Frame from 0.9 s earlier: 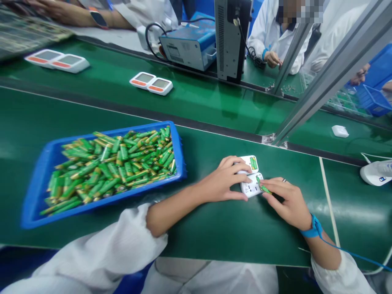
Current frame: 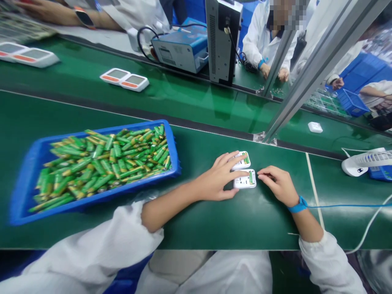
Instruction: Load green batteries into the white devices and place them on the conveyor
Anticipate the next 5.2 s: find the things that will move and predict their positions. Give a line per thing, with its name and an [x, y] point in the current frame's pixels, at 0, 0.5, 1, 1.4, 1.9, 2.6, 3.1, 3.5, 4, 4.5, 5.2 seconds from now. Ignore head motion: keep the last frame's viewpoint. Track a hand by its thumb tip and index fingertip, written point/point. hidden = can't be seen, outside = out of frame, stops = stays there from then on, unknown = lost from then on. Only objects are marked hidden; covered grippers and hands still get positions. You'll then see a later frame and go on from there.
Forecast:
white device with orange stripe: [241, 160] [241, 160] [241, 160] [240, 160] [240, 160] [238, 166] [239, 183] [244, 191] [264, 186] [325, 185] [326, 185]
white device with orange stripe: [245, 179] [246, 178] [244, 179] [244, 179] [245, 178] [272, 177] [265, 180] [259, 184] [283, 184] [308, 185] [341, 188]
white device with orange stripe: [315, 127] [315, 127] [315, 127] [315, 127] [315, 127] [315, 127] [315, 127] [315, 127] [315, 127] [315, 127] [248, 106]
pair of green batteries: [255, 176] [258, 178] [253, 175] [253, 177] [253, 175] [277, 168] hidden hidden hidden hidden hidden
left hand: [236, 189]/[248, 177] [238, 190]/[248, 176] [239, 191]/[249, 176] [239, 191]/[249, 175] [238, 167]/[243, 154] [233, 168]/[243, 153] [227, 178]/[243, 177] [227, 183]/[245, 191] [239, 181]/[248, 180] [242, 191]/[247, 189] [222, 157]/[230, 155]
right hand: [260, 175]/[257, 176] [264, 180]/[257, 178] [255, 175]/[252, 172] [266, 185]/[248, 171] [245, 187]/[250, 166] [272, 174]/[276, 161] [264, 182]/[259, 168] [252, 186]/[250, 171] [259, 189]/[263, 171] [318, 179]/[323, 169] [248, 113]/[255, 106]

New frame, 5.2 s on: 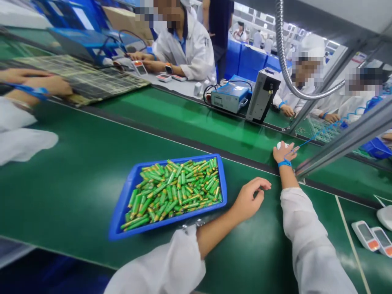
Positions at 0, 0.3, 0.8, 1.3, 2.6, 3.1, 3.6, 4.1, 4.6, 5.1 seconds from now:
white device with orange stripe: [282, 146] [273, 146] [255, 205] [260, 204] [255, 203] [269, 204] [270, 202] [277, 205] [282, 210] [283, 209]
pair of green batteries: hidden hidden hidden hidden [251, 178] [274, 190] [271, 192] [273, 194] [275, 199] [274, 198]
left hand: [262, 192]/[270, 191] [260, 193]/[270, 189] [261, 191]/[269, 185] [273, 187]/[271, 190] [271, 200]/[273, 184] [267, 200]/[269, 183] [269, 202]/[269, 184] [268, 204]/[270, 185] [267, 209]/[271, 187] [268, 209]/[271, 188]
right hand: [275, 148]/[281, 141] [272, 148]/[274, 140] [270, 194]/[266, 185] [204, 170]/[194, 165] [250, 182]/[247, 176] [273, 191]/[270, 189] [277, 201]/[272, 196] [277, 198]/[272, 191] [278, 196]/[275, 194] [281, 211]/[269, 196]

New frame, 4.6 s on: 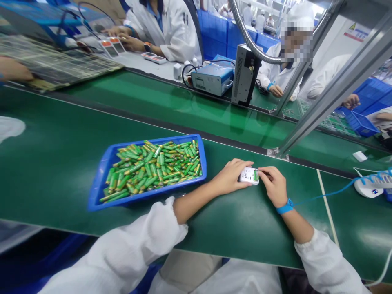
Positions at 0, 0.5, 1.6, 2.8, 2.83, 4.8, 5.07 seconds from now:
white device with orange stripe: [249, 176] [249, 176] [328, 198] hidden hidden hidden hidden
white device with orange stripe: [360, 156] [360, 156] [360, 156] [334, 147] [333, 147] hidden [240, 170]
left hand: [250, 185]/[254, 165] [251, 185]/[253, 166] [252, 181]/[259, 164] [246, 178]/[253, 171] [246, 178]/[253, 172] [251, 180]/[251, 159] [246, 177]/[250, 158]
right hand: [259, 172]/[257, 171] [262, 186]/[251, 173] [327, 212]/[323, 195] [330, 143]/[341, 147] [328, 143]/[340, 147] [223, 156]/[223, 147] [260, 166]/[263, 163]

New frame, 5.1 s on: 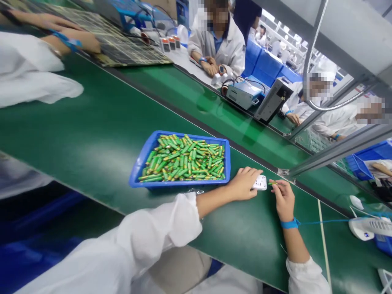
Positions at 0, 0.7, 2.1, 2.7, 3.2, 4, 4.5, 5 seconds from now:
white device with orange stripe: [259, 183] [259, 182] [257, 191] [263, 190] [263, 191] [296, 194] [342, 234] [341, 231]
white device with orange stripe: [356, 202] [356, 202] [356, 202] [356, 202] [356, 202] [356, 202] [356, 202] [314, 174]
green battery: hidden hidden [247, 166] [268, 190] [267, 193] hidden hidden hidden
left hand: [256, 190]/[263, 173] [257, 190]/[262, 174] [265, 191]/[265, 177] [258, 199]/[264, 186] [257, 200]/[263, 184] [261, 190]/[271, 182] [259, 193]/[268, 184] [259, 192]/[267, 185]
right hand: [274, 184]/[275, 181] [265, 188]/[260, 184] [252, 169]/[249, 168] [272, 189]/[267, 188] [270, 203]/[263, 187] [291, 197]/[293, 187] [326, 221]/[327, 210] [304, 173]/[314, 173]

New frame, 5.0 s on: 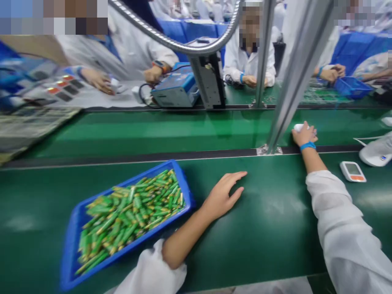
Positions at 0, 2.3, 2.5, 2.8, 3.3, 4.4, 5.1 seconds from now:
white device with orange stripe: [299, 128] hidden hidden [226, 193] [235, 189] [240, 188] [251, 196]
pair of green batteries: hidden [156, 192] [215, 171] [250, 176] [248, 180] [247, 188] [253, 181]
right hand: [293, 131]/[303, 124] [150, 203]/[157, 196] [215, 180]/[215, 176] [249, 180]/[247, 179] [246, 182]/[243, 181] [248, 191]/[240, 188] [256, 179]/[251, 181]

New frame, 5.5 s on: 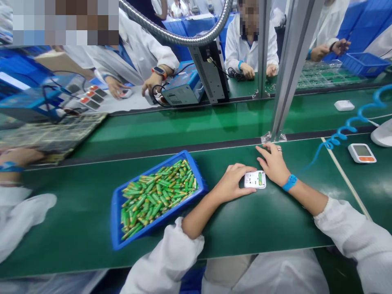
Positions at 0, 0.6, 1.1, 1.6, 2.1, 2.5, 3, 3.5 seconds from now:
white device with orange stripe: [255, 180] [249, 171] [248, 171] [252, 174] [315, 173] [344, 163] [335, 156] hidden
white device with orange stripe: [344, 105] [344, 105] [344, 105] [344, 105] [344, 105] [344, 105] [298, 110] [300, 107]
left hand: [256, 192]/[256, 172] [251, 180]/[248, 164] [252, 179]/[249, 164] [253, 178]/[251, 161] [249, 174]/[253, 162] [250, 175]/[256, 166] stops
right hand: [259, 158]/[254, 150] [263, 162]/[261, 160] [263, 170]/[251, 166] [254, 172]/[251, 154] [312, 168]/[305, 154] [336, 161]/[331, 145] [297, 118]/[308, 112] [300, 108]/[313, 101]

